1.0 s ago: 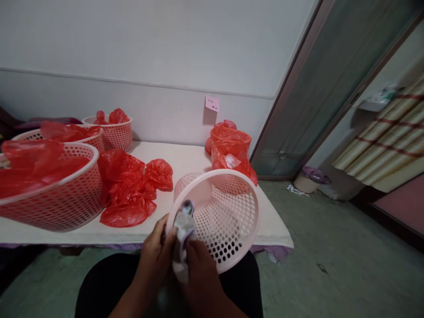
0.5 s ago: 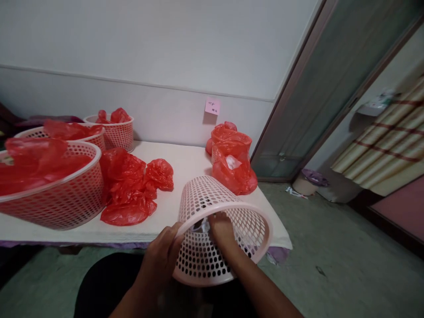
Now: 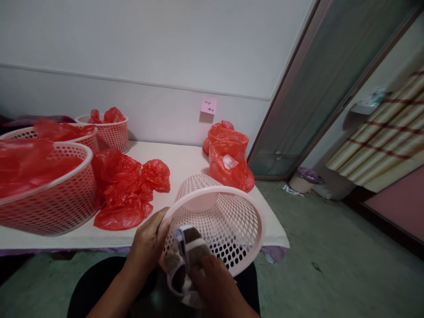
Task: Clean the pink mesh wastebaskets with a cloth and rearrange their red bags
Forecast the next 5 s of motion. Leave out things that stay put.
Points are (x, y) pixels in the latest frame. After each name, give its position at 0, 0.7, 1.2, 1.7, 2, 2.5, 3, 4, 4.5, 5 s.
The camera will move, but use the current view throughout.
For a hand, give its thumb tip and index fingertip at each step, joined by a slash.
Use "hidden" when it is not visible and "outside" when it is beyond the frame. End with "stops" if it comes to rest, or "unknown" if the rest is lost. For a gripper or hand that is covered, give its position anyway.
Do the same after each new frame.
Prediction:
pink mesh wastebasket: (212, 225) (211, 231) (211, 234) (212, 226) (209, 226) (211, 230) (214, 235) (211, 233) (208, 233) (198, 232)
brown and white striped cloth: (184, 261) (191, 240) (196, 229) (185, 260) (182, 259) (179, 249) (196, 231) (209, 239) (197, 244) (189, 252)
left hand: (169, 220)/(173, 209) (163, 231)/(166, 220) (169, 234)/(173, 220) (172, 218)/(175, 208) (172, 217)/(172, 209) (165, 234)/(168, 221) (171, 236)/(174, 222) (172, 238)/(175, 225) (166, 248)/(168, 237) (149, 250)/(152, 246)

